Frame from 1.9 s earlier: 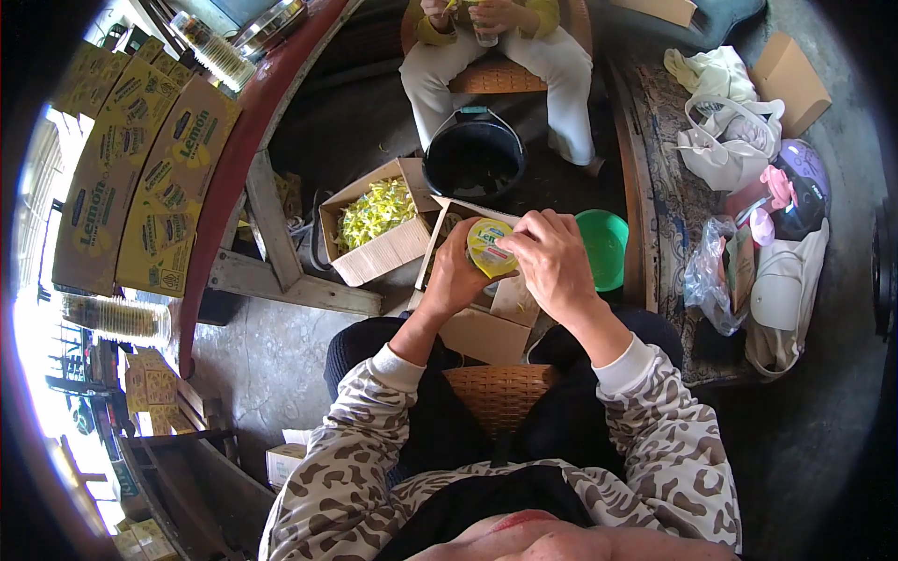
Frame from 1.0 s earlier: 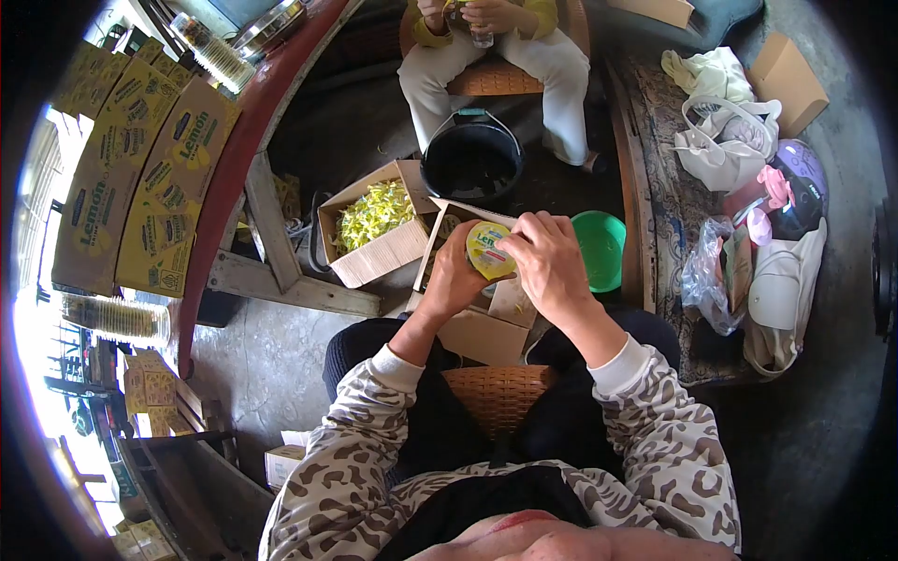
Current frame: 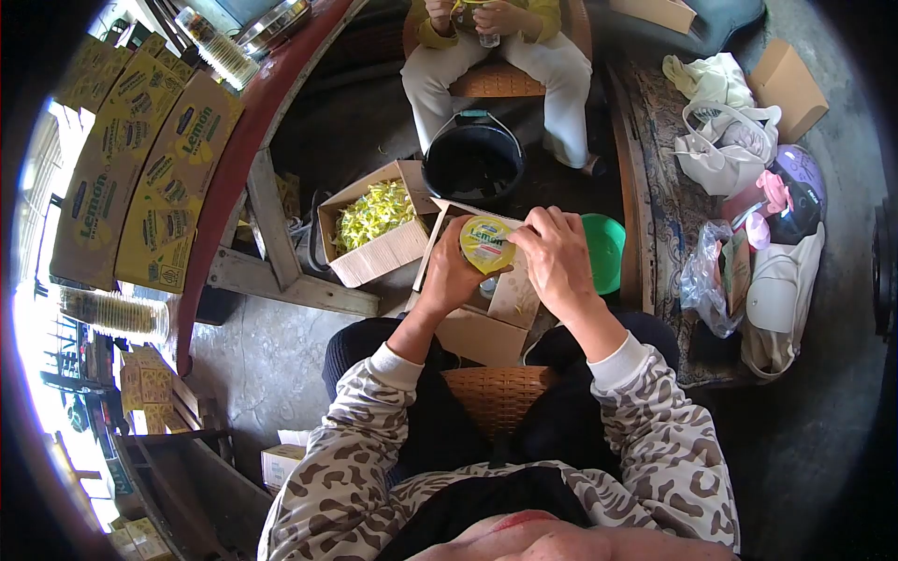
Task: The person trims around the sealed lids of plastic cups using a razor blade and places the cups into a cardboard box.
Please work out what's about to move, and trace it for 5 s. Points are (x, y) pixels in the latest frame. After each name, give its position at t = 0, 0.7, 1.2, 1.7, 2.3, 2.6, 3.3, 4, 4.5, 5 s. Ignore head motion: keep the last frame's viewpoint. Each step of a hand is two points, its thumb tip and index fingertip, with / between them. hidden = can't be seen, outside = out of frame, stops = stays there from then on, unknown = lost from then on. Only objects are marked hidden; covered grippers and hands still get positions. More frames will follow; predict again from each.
plastic cup with yellow lemon lid: (485, 244) (480, 239) (466, 233) (472, 234) (474, 232) (453, 199) (488, 214) (501, 229) stops
razor blade: (505, 237) (508, 230) (504, 225) (498, 234) (503, 215) (520, 201) (517, 218) (504, 223) stops
left hand: (509, 268)/(479, 220) (505, 262)/(471, 215) (492, 254)/(450, 208) (491, 258)/(452, 210) (491, 254)/(451, 207) (477, 215)/(434, 181) (509, 231)/(464, 196) (525, 243)/(478, 212) unknown
right hand: (522, 246)/(516, 238) (534, 236)/(525, 230) (529, 229)/(524, 226) (511, 238)/(507, 233) (522, 228)/(519, 221) (538, 212)/(539, 206) (528, 220)/(526, 216) (520, 235)/(510, 223) (518, 237)/(509, 225) (518, 244)/(510, 229)

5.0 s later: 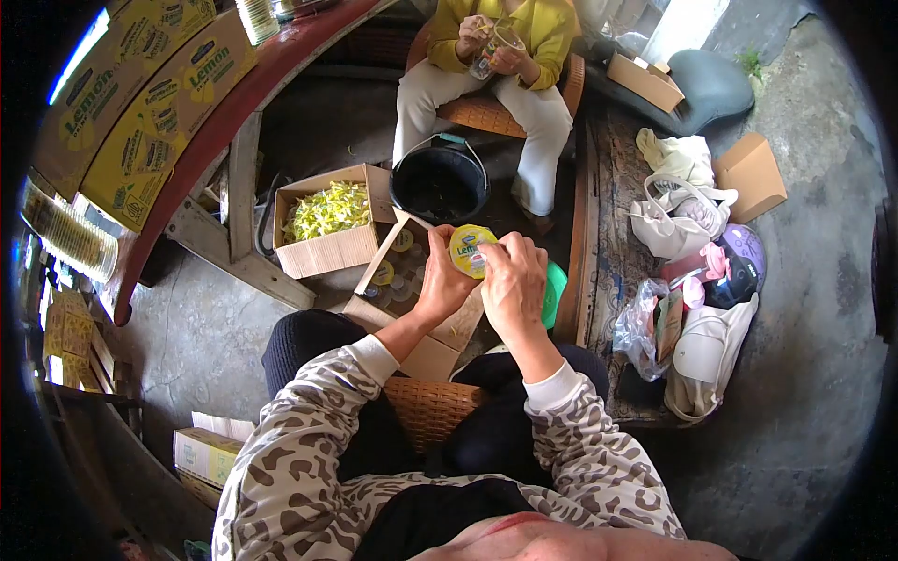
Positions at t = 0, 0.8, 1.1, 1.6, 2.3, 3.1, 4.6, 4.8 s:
plastic cup with yellow lemon lid: (471, 251) (472, 252) (473, 254) (466, 244) (438, 207) (443, 210) (436, 187) (445, 184)
razor blade: (476, 247) (477, 254) (478, 255) (483, 249) (509, 241) (520, 238) (561, 244) hidden
left hand: (491, 269)/(455, 230) (488, 268)/(453, 231) (490, 271)/(455, 234) (484, 259)/(446, 224) (457, 203)/(428, 184) (448, 219)/(433, 209) (436, 193)/(424, 176) (441, 194)/(431, 170)
right hand: (487, 263)/(484, 249) (493, 264)/(488, 253) (493, 268)/(489, 257) (503, 264)/(497, 252) (524, 251)/(524, 246) (532, 248)/(531, 245) (574, 251)/(572, 252) (630, 258)/(628, 254)

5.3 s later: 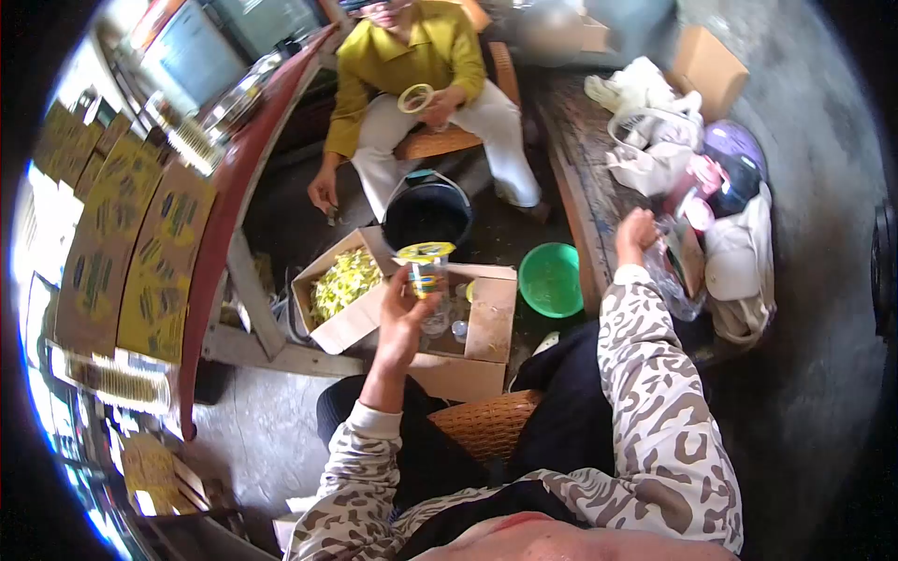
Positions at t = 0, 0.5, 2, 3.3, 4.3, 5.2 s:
plastic cup with yellow lemon lid: (425, 269) (400, 263) (447, 297) (448, 309) (451, 300) (454, 294)
left hand: (435, 296)/(417, 263) (416, 287)/(393, 256) (466, 327)/(456, 287) (464, 338)/(458, 304) (469, 323)/(457, 291) (475, 307)/(452, 274)
right hand: (637, 213)/(634, 216) (612, 203)/(617, 197) (440, 283)/(443, 278) (432, 290)/(441, 283) (427, 274)/(435, 273) (463, 236)/(462, 245)

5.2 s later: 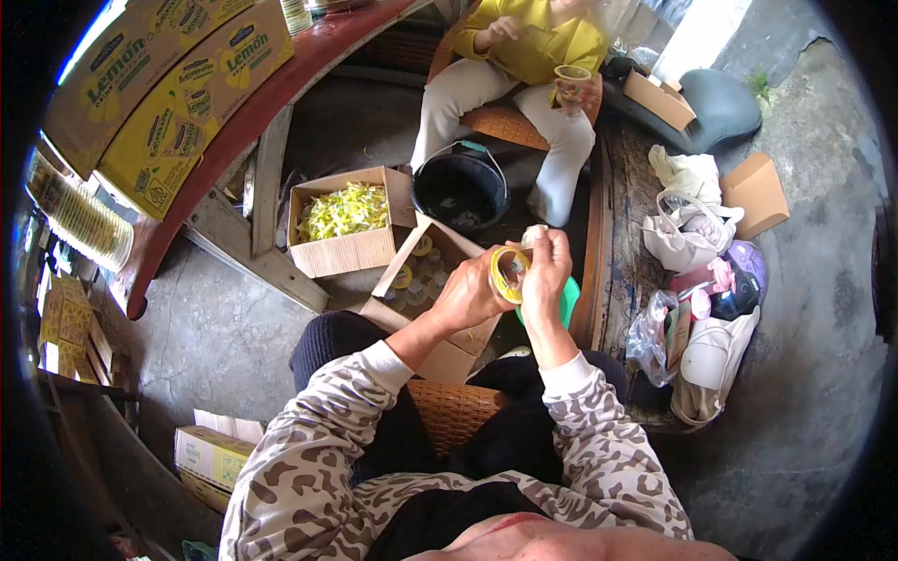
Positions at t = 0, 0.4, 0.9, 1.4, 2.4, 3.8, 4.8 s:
plastic cup with yellow lemon lid: (507, 276) (491, 261) (492, 281) (485, 291) (483, 288) (491, 282) (501, 275)
left hand: (521, 297)/(513, 257) (500, 286)/(492, 243) (507, 311)/(501, 259) (504, 325)/(502, 289) (494, 320)/(498, 283) (504, 314)/(495, 262) (505, 298)/(498, 266)
right hand: (538, 228)/(531, 235) (530, 232)/(515, 224) (495, 270)/(503, 253) (492, 270)/(501, 265) (492, 276)/(501, 269) (493, 252)/(502, 252) (510, 234)/(515, 244)

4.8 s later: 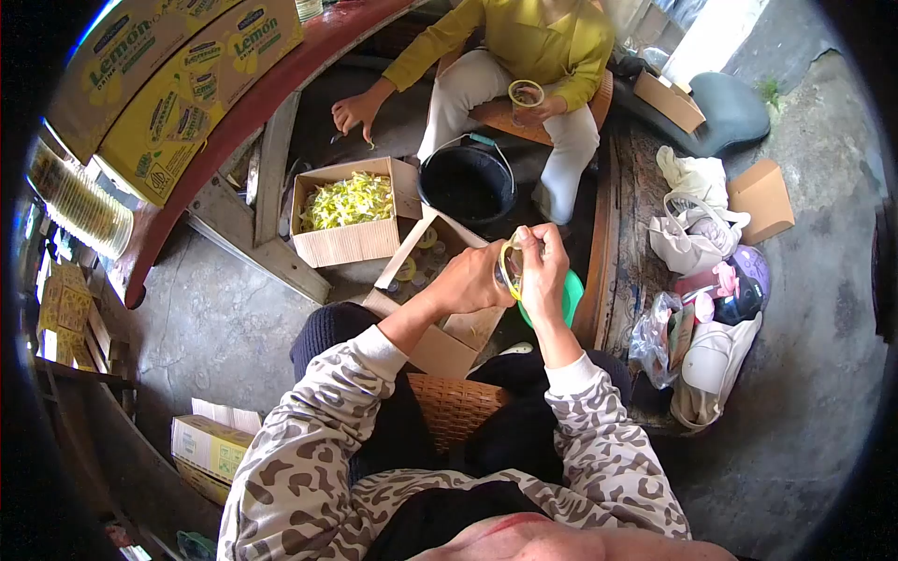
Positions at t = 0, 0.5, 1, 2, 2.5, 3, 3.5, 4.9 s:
right hand: (520, 229)/(525, 240) (565, 220)/(558, 223) (495, 279)/(515, 254) (506, 267)/(511, 258) (506, 260)/(515, 259) (512, 247)/(522, 255) (510, 243)/(518, 251) (516, 241)/(524, 254)

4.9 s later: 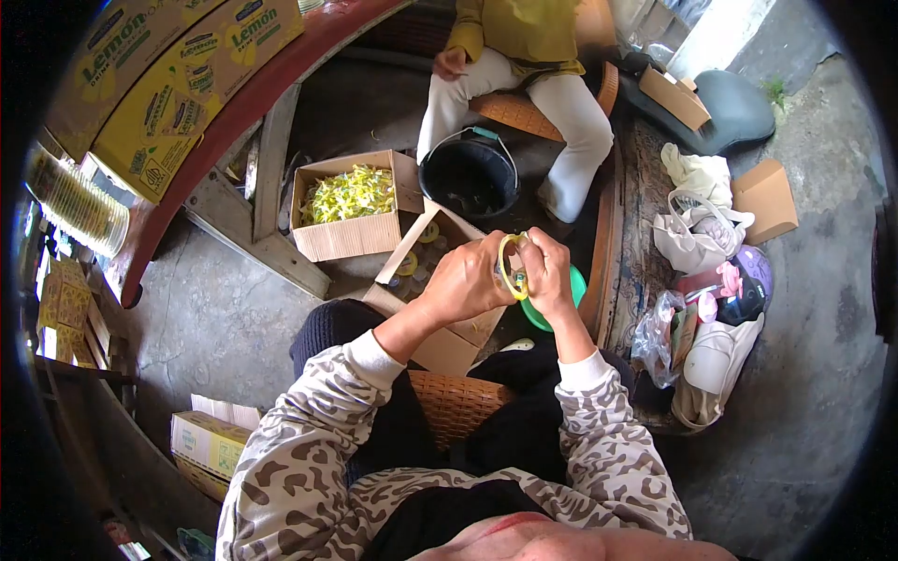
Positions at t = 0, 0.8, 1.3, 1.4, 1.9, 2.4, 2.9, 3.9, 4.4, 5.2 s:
right hand: (522, 239)/(530, 252) (540, 234)/(539, 249) (548, 230)/(541, 249) (549, 230)/(542, 249) (527, 228)/(535, 248) (505, 256)/(524, 259) (530, 230)/(537, 250) (554, 230)/(544, 228) (511, 265)/(523, 254) (525, 244)/(535, 245)

